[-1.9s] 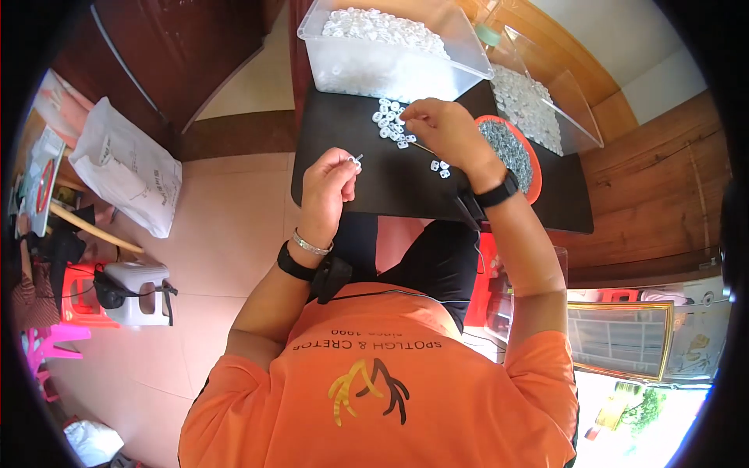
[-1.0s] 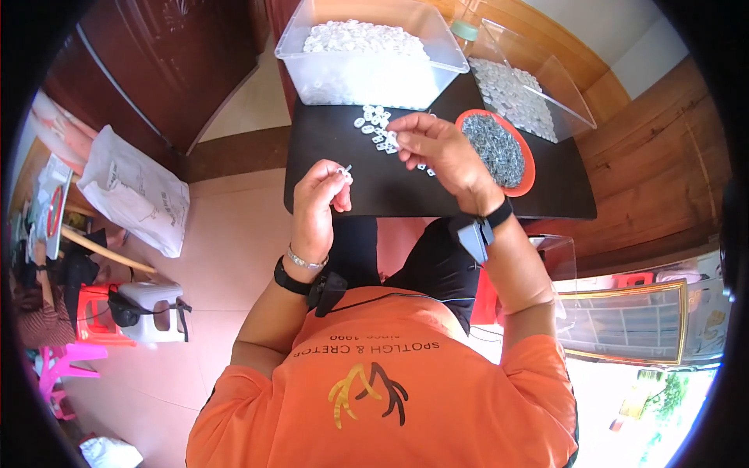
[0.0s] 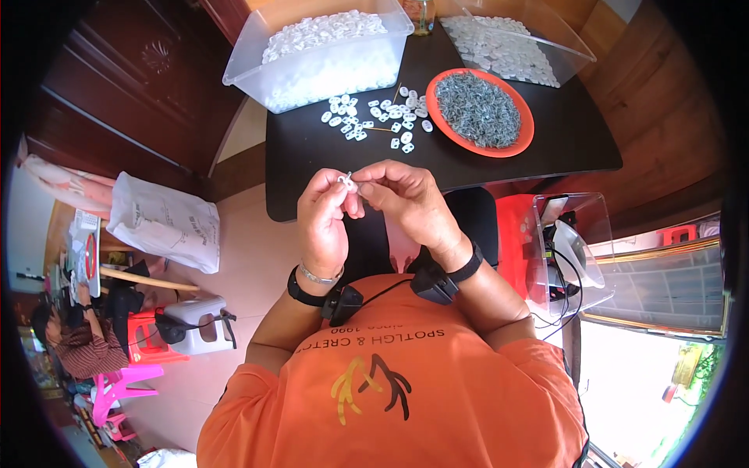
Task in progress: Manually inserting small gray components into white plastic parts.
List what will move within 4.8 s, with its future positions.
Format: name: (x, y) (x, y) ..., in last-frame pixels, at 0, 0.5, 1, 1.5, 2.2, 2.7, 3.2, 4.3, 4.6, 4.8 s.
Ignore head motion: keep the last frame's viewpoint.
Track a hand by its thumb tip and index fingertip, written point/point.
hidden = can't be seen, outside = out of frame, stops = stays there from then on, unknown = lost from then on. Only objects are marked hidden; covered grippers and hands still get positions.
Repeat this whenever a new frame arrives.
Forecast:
white plastic part with gray spring: (344, 180) (350, 188) (353, 192) (354, 195) (357, 196) (357, 198) (357, 200) (365, 205) stops
white oval two-hole plastic cap: (352, 186) (367, 175) (364, 180) (363, 182) (366, 184) (364, 187) (360, 191) (366, 196) stops
left hand: (336, 183)/(350, 188) (343, 189)/(351, 198) (349, 190)/(355, 200) (350, 194)/(354, 203) (352, 197)/(356, 206) (353, 197)/(358, 206) (353, 196)/(360, 206) (353, 193)/(366, 204) (354, 194)/(366, 206) (348, 196)/(360, 210)
right hand: (365, 190)/(353, 181) (373, 175)/(367, 172) (373, 180)/(367, 173) (373, 183)/(367, 174) (373, 184)/(369, 179) (372, 190)/(366, 181) (368, 198)/(364, 187) (371, 219)/(362, 191) (366, 219)/(364, 187) (362, 222)/(363, 192)

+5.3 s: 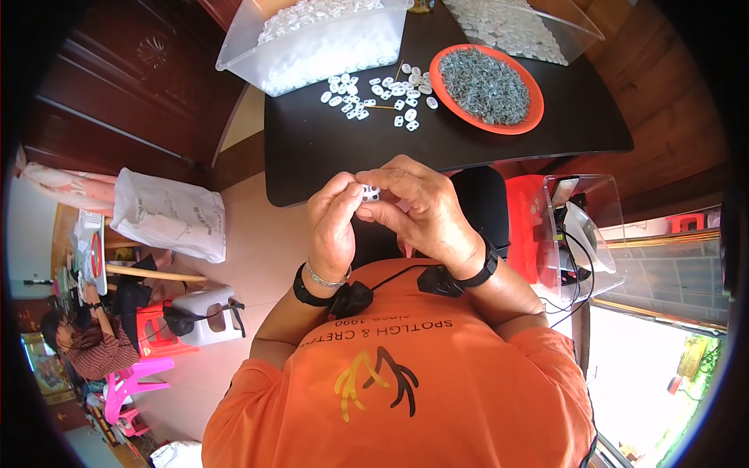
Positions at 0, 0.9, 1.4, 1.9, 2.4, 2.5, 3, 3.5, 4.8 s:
white plastic part with gray spring: (370, 197) (368, 198) (359, 177) (352, 190) (360, 186) (360, 189) outside hidden hidden
white oval two-hole plastic cap: (370, 190) (362, 177) (358, 170) (353, 184) (359, 180) (359, 183) outside hidden hidden
left hand: (353, 184)/(357, 207) (349, 188)/(367, 208) (339, 167)/(354, 182) (336, 182)/(349, 193) (338, 178)/(350, 192) (340, 181)/(349, 195) (334, 176)/(347, 196) (326, 168)/(338, 183) (333, 167)/(344, 182)
right hand: (364, 212)/(363, 179) (363, 208)/(362, 189) (364, 195)/(357, 164) (359, 203)/(348, 182) (358, 202)/(356, 178) (358, 203)/(358, 180) outside (405, 80)/(406, 79) (387, 89)/(386, 90)

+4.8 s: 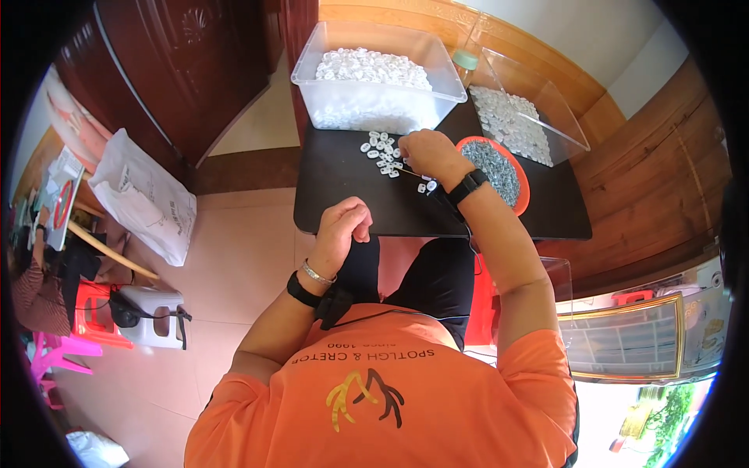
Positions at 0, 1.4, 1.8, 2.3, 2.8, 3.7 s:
small white plastic insert: hidden hidden (369, 205) (358, 199) (347, 194) (344, 197)
left hand: (363, 209)/(367, 224) (359, 196)/(366, 210) (368, 204)/(372, 217) (359, 204)/(363, 217) (345, 194)/(348, 206) (339, 198)/(343, 207)
right hand: (410, 155)/(408, 155) (367, 210)/(366, 203) (374, 213)/(377, 209) (378, 207)/(376, 199) outside/(155, 421) (667, 260)/(663, 215)

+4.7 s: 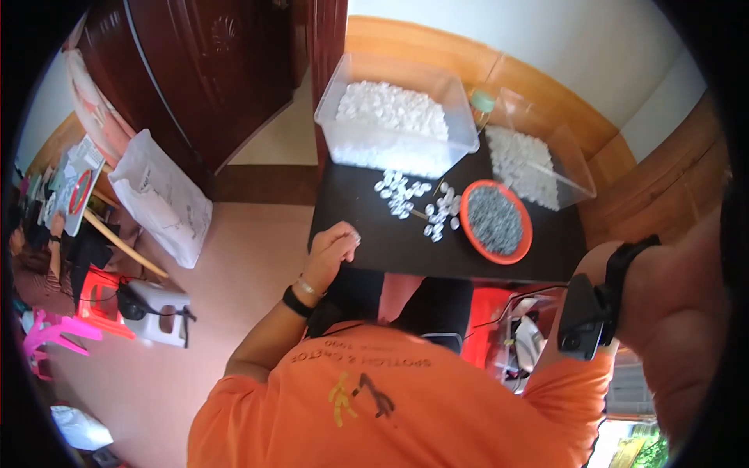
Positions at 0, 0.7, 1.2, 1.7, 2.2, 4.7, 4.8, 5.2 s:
small white plastic insert: (356, 239) (341, 248) (357, 236) (362, 243) (361, 243) (354, 245) stops
left hand: (359, 240)/(361, 249) (337, 248)/(340, 256) (353, 234)/(357, 245) (360, 244)/(362, 253) (359, 244)/(361, 253) (352, 244)/(353, 252) (352, 245)/(353, 253) unknown

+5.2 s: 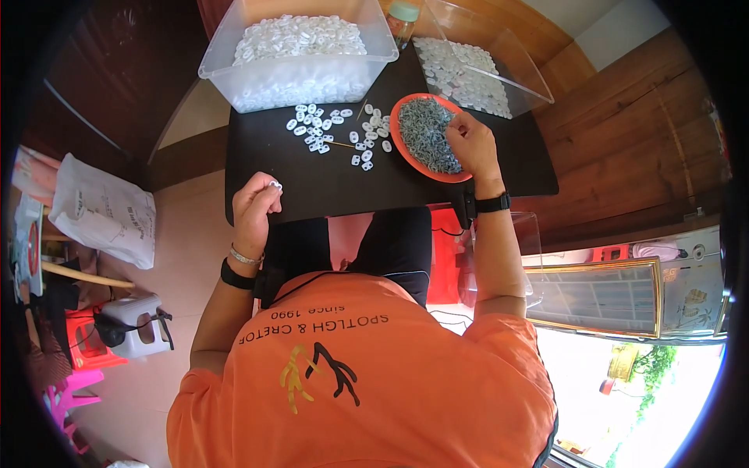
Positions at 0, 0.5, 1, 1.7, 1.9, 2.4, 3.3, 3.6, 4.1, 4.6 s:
small white plastic insert: (276, 185) (275, 185) (310, 183) (319, 204) (320, 204) (321, 209) (269, 197) (277, 194) (326, 172) (324, 177)
small gray metal spring: hidden hidden (366, 166) (325, 198) (324, 199) (324, 208) (273, 191) (280, 187) (302, 178) (328, 169)
right hand: (451, 129)/(453, 130) (446, 129)/(450, 134) (381, 156)/(378, 168) (330, 199)/(330, 200) (333, 200)/(331, 199) (335, 208)/(335, 206) (354, 134)/(364, 130) (357, 124)/(356, 117) (350, 165)/(341, 157) (353, 167)/(343, 161)

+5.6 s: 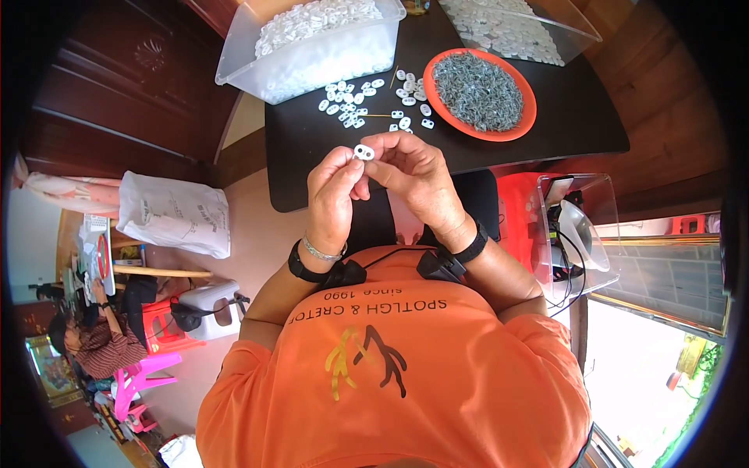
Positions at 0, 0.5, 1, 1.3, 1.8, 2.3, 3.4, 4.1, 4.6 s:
small white plastic insert: (360, 161) (369, 166) (376, 169) (378, 171) (378, 175) (369, 177) hidden hidden hidden
white oval two-hole plastic cap: (364, 152) (374, 157) (378, 161) (379, 163) (379, 172) (371, 176) hidden hidden hidden
left hand: (358, 161)/(367, 170) (359, 159)/(373, 167) (366, 160)/(378, 171) (361, 157)/(377, 172) (364, 165)/(373, 182) (353, 168)/(368, 185) (304, 170)/(324, 176) (344, 170)/(353, 177) (349, 172)/(356, 182)
right hand: (369, 168)/(364, 149) (372, 178)/(375, 153) (372, 183)/(373, 152) (371, 182)/(374, 154) (373, 185)/(373, 161) (366, 182)/(363, 168) (372, 102)/(375, 101) (354, 174)/(359, 175) (370, 167)/(370, 168)

